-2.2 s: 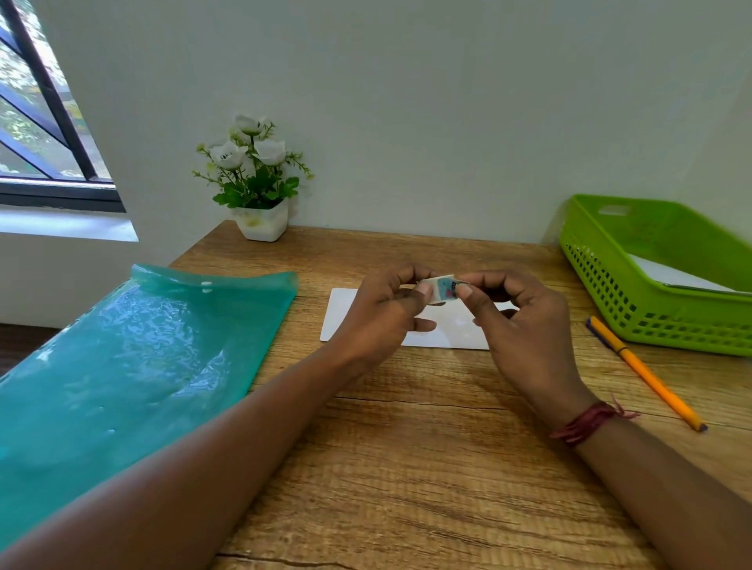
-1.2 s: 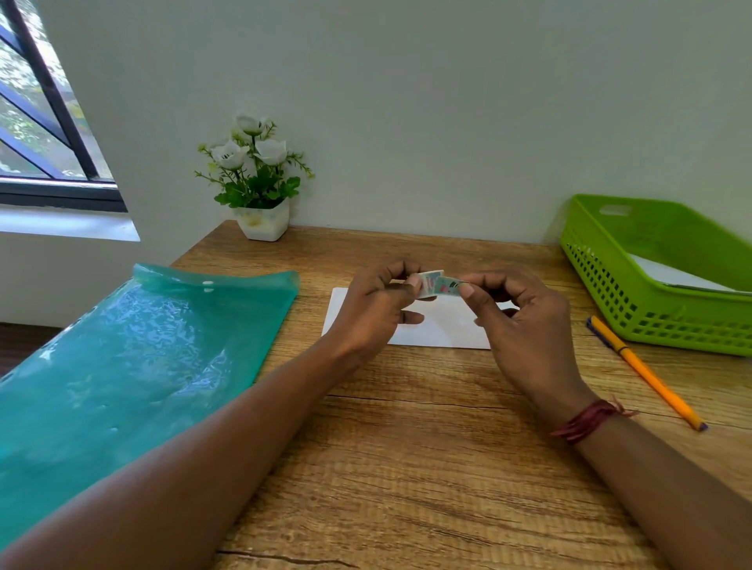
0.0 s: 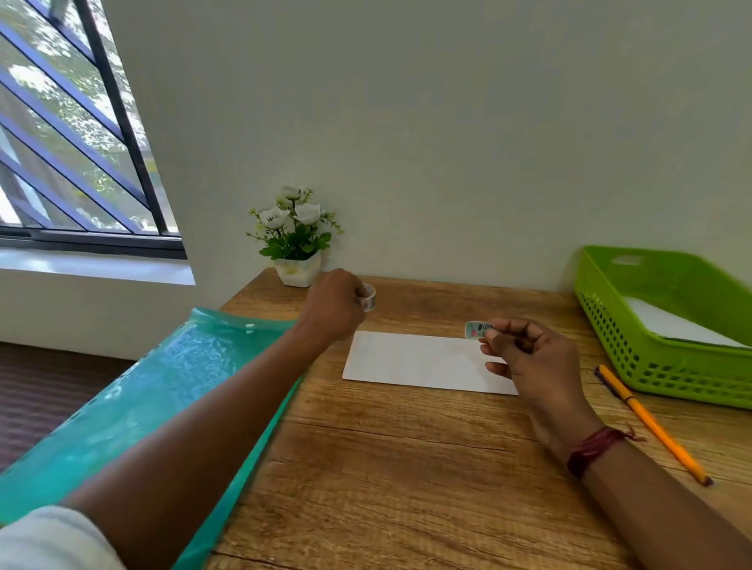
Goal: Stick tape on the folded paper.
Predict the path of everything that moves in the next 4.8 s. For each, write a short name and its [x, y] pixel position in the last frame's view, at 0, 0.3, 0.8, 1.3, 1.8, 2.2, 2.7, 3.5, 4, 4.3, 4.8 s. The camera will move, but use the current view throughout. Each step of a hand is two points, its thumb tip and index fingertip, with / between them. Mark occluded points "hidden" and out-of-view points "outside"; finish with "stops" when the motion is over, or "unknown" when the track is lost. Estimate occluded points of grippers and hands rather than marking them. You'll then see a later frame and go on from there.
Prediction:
small patterned tape roll: [367, 297] [342, 297] [333, 303] stops
teal stamp-like piece of tape: [478, 330] [486, 327] [492, 323] [490, 331] [480, 362] [473, 363] [470, 366] [471, 345] [473, 343] [474, 342] [525, 319]
left hand: [353, 301]/[360, 293] [332, 298]/[340, 289] [325, 303]/[330, 296] [372, 291]/[383, 264] [482, 350]/[486, 334] [472, 346]/[477, 341] [471, 346]/[476, 348] [462, 321]/[464, 330] [465, 328]/[469, 329] [467, 325]/[470, 330] [517, 306]/[515, 313]
right hand: [490, 332]/[490, 320] [499, 327]/[499, 316] [507, 326]/[510, 311] [502, 329]/[509, 298] [493, 352]/[486, 305] [485, 354]/[478, 307] [483, 356]/[475, 312] [476, 347]/[477, 359] [481, 346]/[480, 360] [481, 343]/[481, 356] [529, 324]/[531, 337]

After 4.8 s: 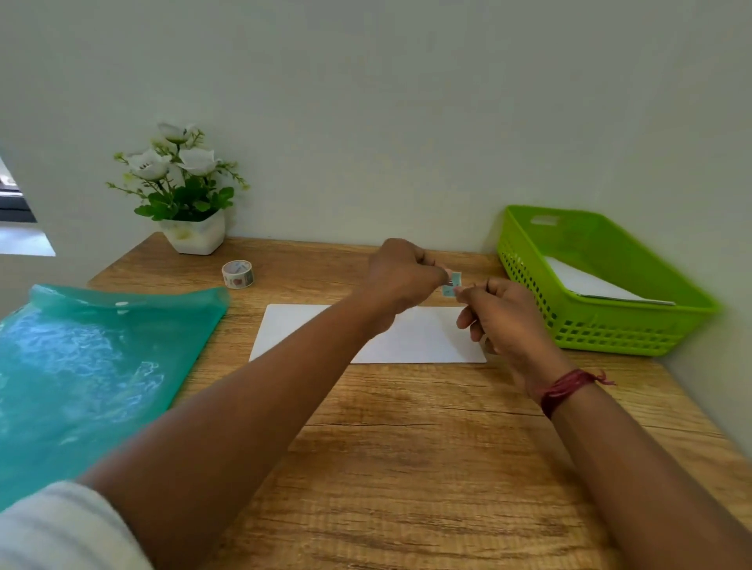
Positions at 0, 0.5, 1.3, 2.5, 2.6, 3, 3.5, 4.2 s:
teal stamp-like piece of tape: [452, 283] [457, 307] [455, 313] [455, 315] [455, 316] [455, 317] [454, 318] hidden
left hand: [445, 270]/[442, 277] [444, 300]/[436, 308] [445, 301]/[438, 310] [443, 307]/[441, 312] [446, 308]/[443, 308] [449, 308]/[444, 304] [446, 310]/[452, 307] [472, 349]/[450, 303]
right hand: [457, 288]/[458, 302] [466, 309]/[468, 326] [460, 316]/[468, 330] [457, 317]/[468, 328] [459, 321]/[467, 326] [459, 317]/[451, 307] [458, 314]/[449, 305] [469, 329]/[457, 330]

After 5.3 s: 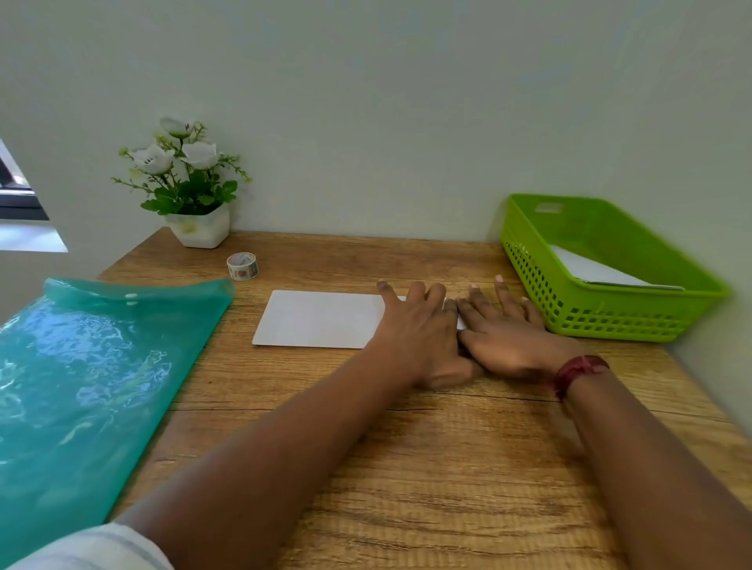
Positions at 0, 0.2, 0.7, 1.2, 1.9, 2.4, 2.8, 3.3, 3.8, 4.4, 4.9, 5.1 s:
teal stamp-like piece of tape: hidden hidden hidden hidden [455, 308] [455, 308] [443, 299] [425, 286] [406, 261] [507, 140] [561, 144] [573, 168]
folded white paper: [367, 321] [363, 325] [364, 324] [359, 325] [359, 325] [359, 331] [358, 338] [367, 340] [373, 313] [505, 238] [633, 196] [643, 210]
left hand: [481, 356]/[452, 296] [478, 356]/[450, 296] [475, 347]/[448, 292] [474, 347]/[449, 290] [456, 336]/[434, 258] [330, 293]/[311, 281] [335, 308]/[309, 297] [339, 310]/[323, 317] [327, 286]/[331, 302] [436, 229]/[446, 262] [635, 242]/[616, 230] [660, 241]/[627, 234]
right hand: [456, 326]/[456, 294] [454, 326]/[453, 293] [450, 319]/[451, 290] [450, 321]/[453, 290] [440, 312]/[454, 270] [356, 342]/[352, 311] [348, 358]/[349, 323] [359, 351]/[356, 331] [404, 325]/[399, 330] [544, 284]/[543, 297] [714, 219]/[708, 233] [717, 231]/[722, 248]

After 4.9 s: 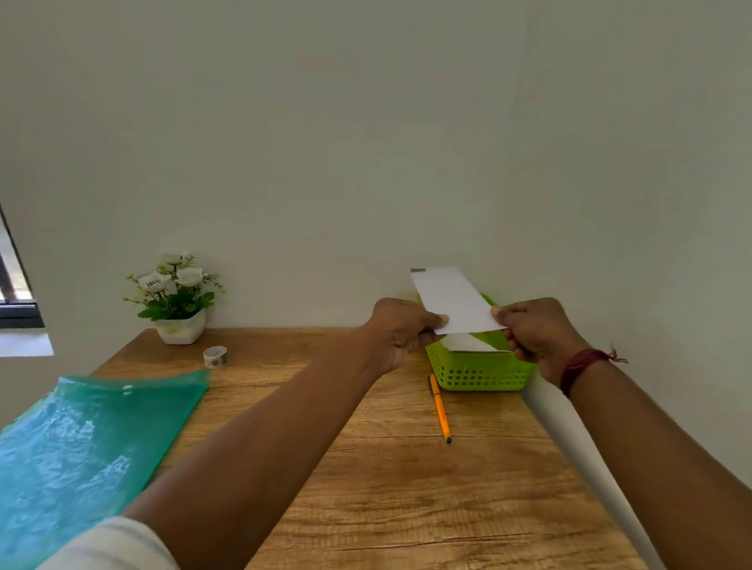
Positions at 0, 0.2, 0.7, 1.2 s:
teal stamp-like piece of tape: [418, 270] [433, 281] hidden hidden
folded white paper: [452, 300] [466, 306] [471, 330] [469, 340]
left hand: [450, 325]/[441, 319] [468, 324]/[454, 320] [469, 335]/[448, 335] [457, 330]/[441, 337]
right hand: [491, 311]/[492, 318] [504, 316]/[509, 325] [504, 337]/[515, 346] [504, 337]/[511, 352]

